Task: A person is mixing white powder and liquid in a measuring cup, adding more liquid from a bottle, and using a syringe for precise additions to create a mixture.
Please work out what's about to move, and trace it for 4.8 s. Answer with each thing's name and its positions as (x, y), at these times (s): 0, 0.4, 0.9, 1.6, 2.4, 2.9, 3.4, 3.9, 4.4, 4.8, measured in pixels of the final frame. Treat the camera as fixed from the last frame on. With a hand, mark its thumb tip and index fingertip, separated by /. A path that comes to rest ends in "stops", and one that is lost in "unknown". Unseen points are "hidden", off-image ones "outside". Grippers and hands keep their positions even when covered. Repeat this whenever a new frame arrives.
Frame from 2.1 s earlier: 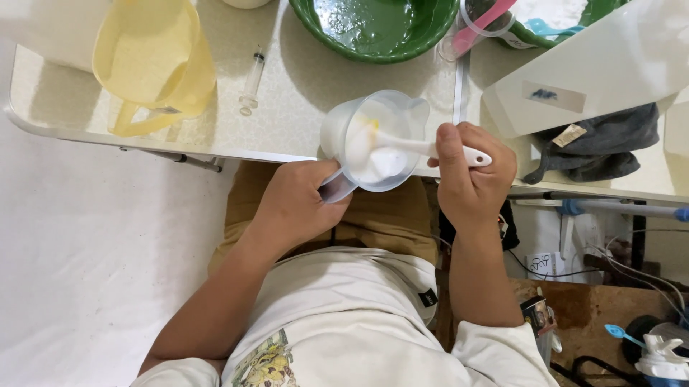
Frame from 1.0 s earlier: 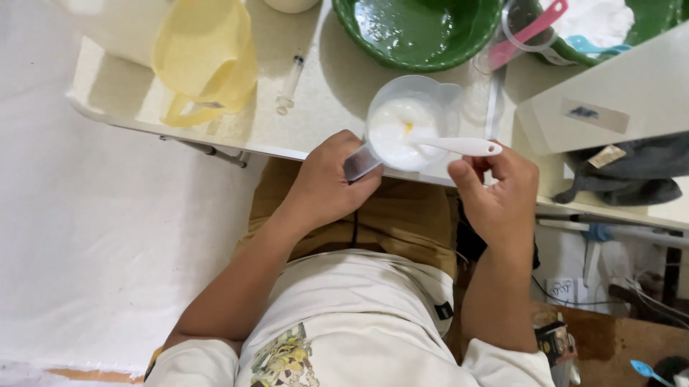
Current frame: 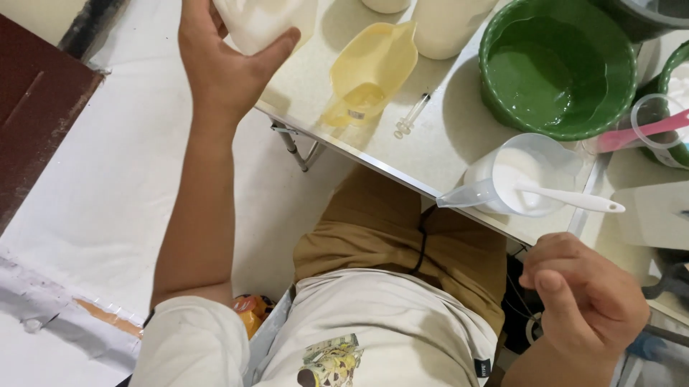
white plastic bottle with handle: (267, 19) (308, 147) (252, 125) (188, 77) hidden hidden hidden (183, 81) (179, 89) (259, 156)
left hand: (292, 35)/outside (319, 193)/(286, 126) (281, 165)/(216, 104) (200, 80)/(134, 65) unknown
right hand: (541, 275)/(536, 289) (435, 190)/(423, 179) (470, 187)/(479, 172) (486, 254)/(493, 246) (419, 268)/(430, 266) (417, 269)/(432, 267) (421, 237)/(435, 236) (493, 227)/(500, 218) (430, 221)/(428, 214) (420, 240)/(416, 233)

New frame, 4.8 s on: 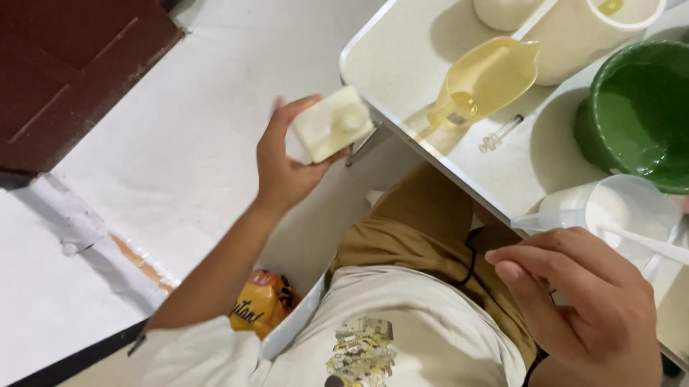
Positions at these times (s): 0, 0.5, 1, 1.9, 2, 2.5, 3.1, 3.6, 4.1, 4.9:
white plastic bottle with handle: (332, 125) (347, 134) (391, 193) (396, 214) (396, 215) (397, 220) (394, 233) (397, 240) (399, 237) (406, 247)
left hand: (347, 157)/(319, 110) (353, 175)/(342, 133) (387, 217)/(386, 164) (393, 245)/(401, 194) (394, 247)/(401, 194) (401, 255)/(403, 197) (395, 269)/(402, 207) (397, 278)/(406, 216) (400, 273)/(405, 211) (409, 287)/(416, 222)
right hand: (501, 258)/(500, 251) (487, 249)/(487, 247) (433, 205)/(436, 195) (425, 241)/(446, 241) (426, 240)/(445, 242) (437, 245)/(452, 247) (438, 250)/(459, 261) (446, 260)/(462, 267) (448, 260)/(462, 267) (460, 270)/(476, 284)

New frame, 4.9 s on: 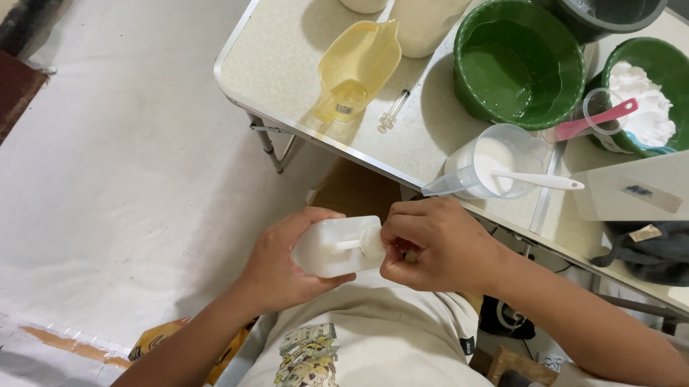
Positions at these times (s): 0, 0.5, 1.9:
right hand: (385, 251)/(400, 258) (384, 253)/(405, 259) (394, 246)/(394, 236)

